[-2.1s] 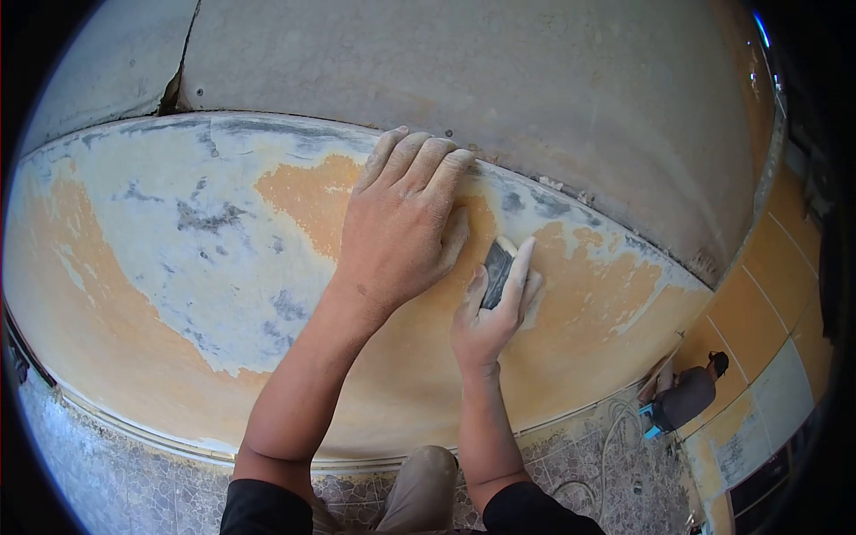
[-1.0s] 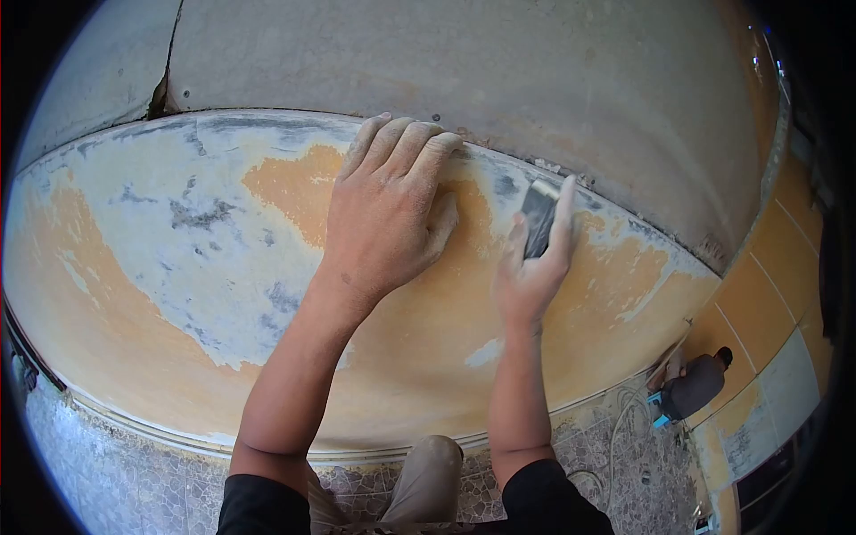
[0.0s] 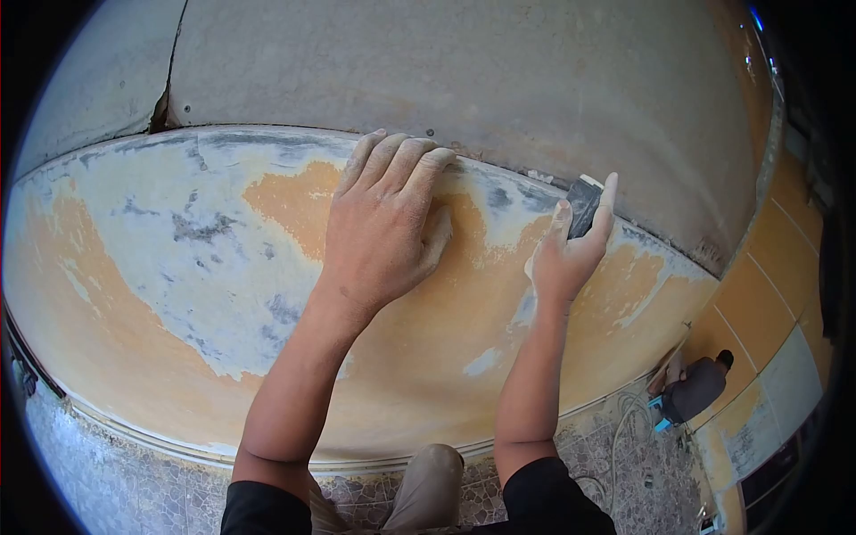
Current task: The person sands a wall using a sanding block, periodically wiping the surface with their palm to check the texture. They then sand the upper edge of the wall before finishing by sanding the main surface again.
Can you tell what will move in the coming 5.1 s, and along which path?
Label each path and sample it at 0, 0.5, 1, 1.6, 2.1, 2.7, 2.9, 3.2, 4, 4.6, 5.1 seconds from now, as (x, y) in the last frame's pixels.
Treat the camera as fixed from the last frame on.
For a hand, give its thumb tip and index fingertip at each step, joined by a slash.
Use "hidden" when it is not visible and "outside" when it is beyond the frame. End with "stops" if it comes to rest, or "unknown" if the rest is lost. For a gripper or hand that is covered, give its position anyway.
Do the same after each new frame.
sanding block wrapped in dark sandpaper: (582, 209) (581, 199) (573, 202) (525, 278) (531, 278) (568, 218) (546, 238) (571, 190) (544, 231) (547, 217) (553, 242)
right hand: (565, 211)/(613, 178) (563, 203)/(611, 171) (553, 208)/(604, 173) (515, 273)/(561, 242) (519, 273)/(566, 243) (555, 214)/(602, 178) (526, 244)/(575, 210) (554, 195)/(600, 154) (527, 233)/(573, 196) (537, 219)/(585, 180) (540, 241)/(590, 210)

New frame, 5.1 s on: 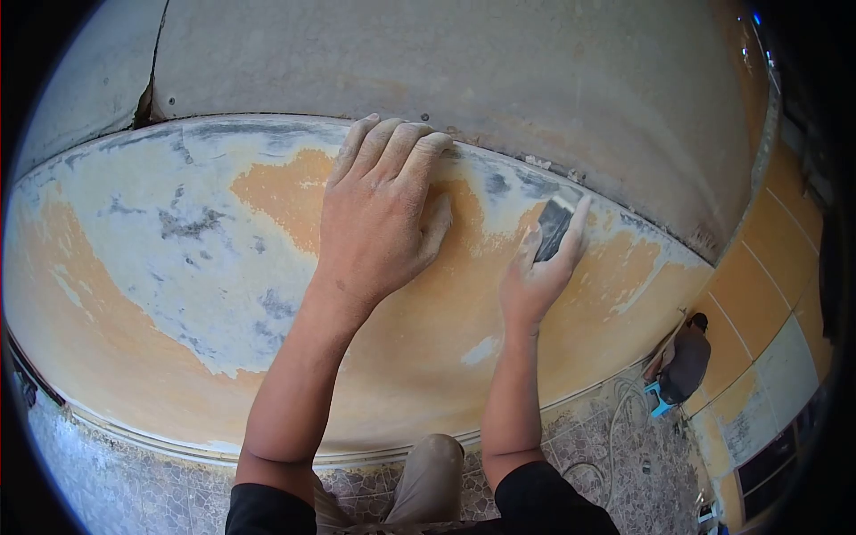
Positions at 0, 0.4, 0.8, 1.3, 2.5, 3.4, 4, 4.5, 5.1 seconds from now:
sanding block wrapped in dark sandpaper: (552, 229) (567, 219) (573, 207) (586, 211) (515, 259) (412, 404) (408, 410) stops
right hand: (538, 228)/(590, 196) (547, 224)/(594, 195) (557, 210)/(606, 177) (567, 215)/(614, 190) (501, 257)/(547, 221) (400, 406)/(424, 389) (396, 412)/(417, 396) stops

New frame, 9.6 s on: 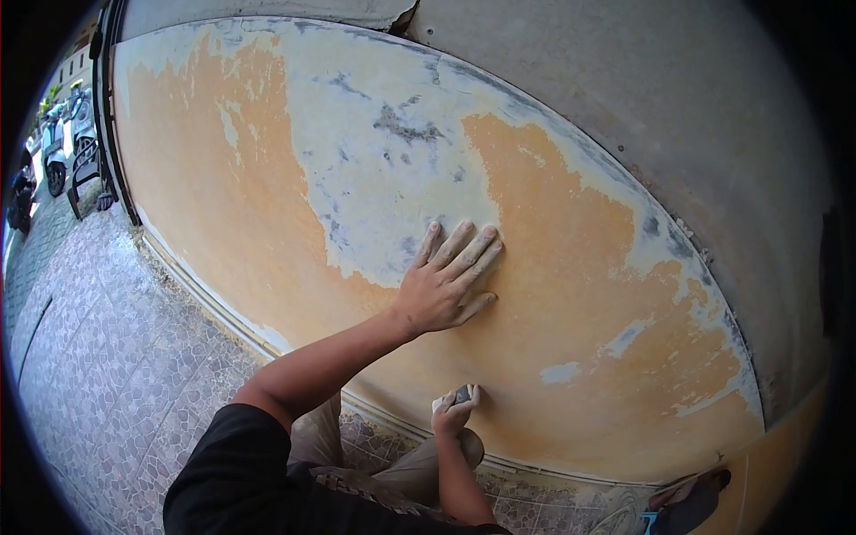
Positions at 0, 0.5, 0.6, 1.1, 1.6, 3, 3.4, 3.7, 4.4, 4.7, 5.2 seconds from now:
sanding block wrapped in dark sandpaper: (460, 396) (461, 396) (461, 395) (459, 396) (459, 396) (251, 353) (295, 339) (277, 243) (186, 173) (175, 228) (151, 242)
left hand: (489, 298)/(497, 244) (404, 342)/(418, 318) (398, 343)/(405, 312) (398, 311)/(357, 270) (432, 351)/(417, 302) (229, 339)/(238, 330) (281, 320)/(290, 315) (257, 224)/(274, 217) (167, 158)/(182, 148) (161, 212)/(175, 207) (143, 211)/(162, 212)
right hand: (452, 392)/(477, 385) (451, 392)/(477, 385) (450, 392)/(477, 384) (450, 392)/(476, 385) (450, 392)/(476, 385) (351, 429)/(354, 427) (322, 437)/(326, 433) (306, 410)/(307, 407) (262, 374)/(264, 370) (258, 429)/(262, 424) (308, 255)/(335, 223)

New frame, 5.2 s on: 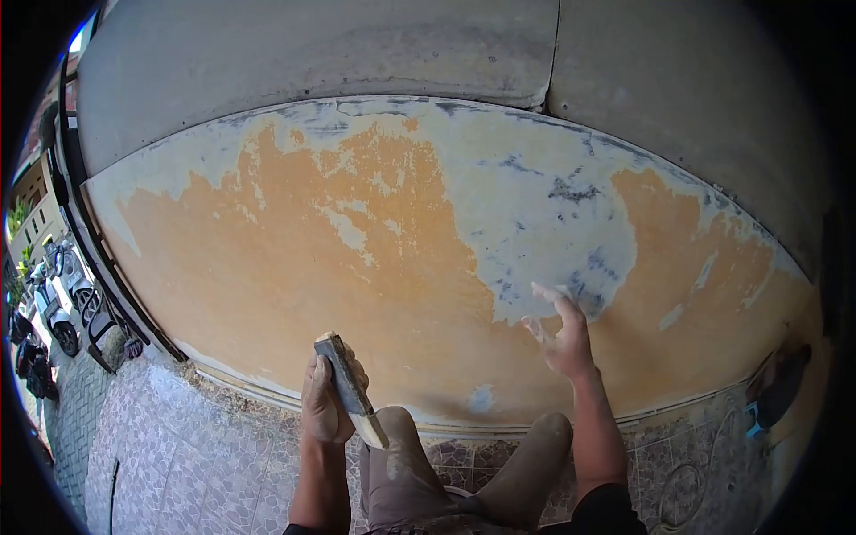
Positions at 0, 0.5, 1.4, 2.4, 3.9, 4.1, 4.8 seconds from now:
sanding block wrapped in dark sandpaper: (349, 388) (440, 322) (453, 434) hidden (434, 429) stops
left hand: (317, 360)/(340, 350) (404, 286)/(423, 273) (356, 119)/(330, 89) (346, 91)/(332, 102) (353, 95)/(333, 97) (385, 122)/(361, 91) (459, 228)/(446, 169)
right hand: (523, 320)/(535, 285) (474, 333)/(429, 319) (449, 429)/(445, 436) (390, 438)/(403, 441) (428, 433)/(435, 431) stops

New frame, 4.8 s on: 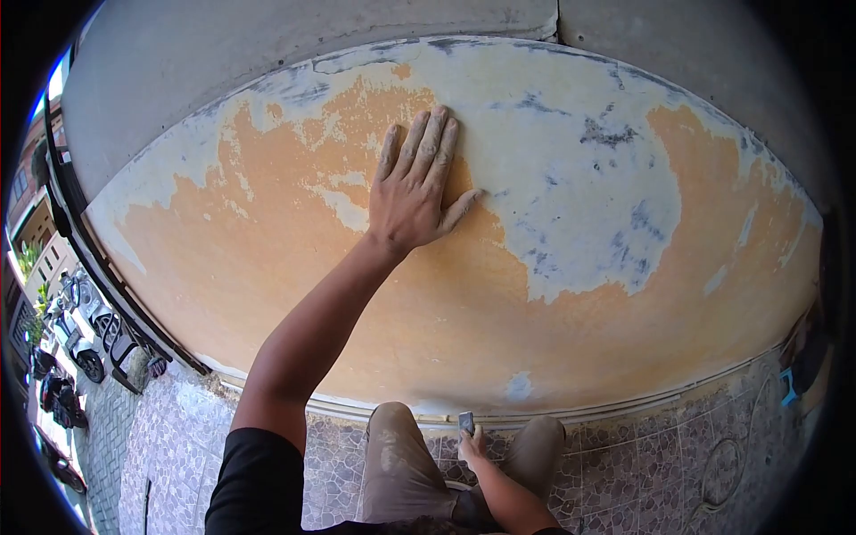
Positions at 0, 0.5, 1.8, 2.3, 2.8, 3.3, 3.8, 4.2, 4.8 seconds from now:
sanding block wrapped in dark sandpaper: (467, 427) (462, 426) (493, 401) (519, 222) (430, 86) (438, 100) (432, 95) (404, 61) (429, 99)
left hand: (478, 190)/(452, 119) (470, 160)/(441, 96) (421, 79)/(396, 29) (406, 71)/(387, 32) (376, 62)/(367, 37) (374, 64)/(364, 39) (367, 62)/(356, 42) (369, 59)/(363, 38) (363, 67)/(361, 41)
right hand: (460, 430)/(469, 427) (458, 431)/(469, 427) (491, 398)/(491, 385) (516, 203)/(522, 161) (431, 95)/(414, 54) (438, 109)/(425, 74) (431, 104)/(417, 63) (402, 71)/(384, 30) (430, 107)/(414, 68)

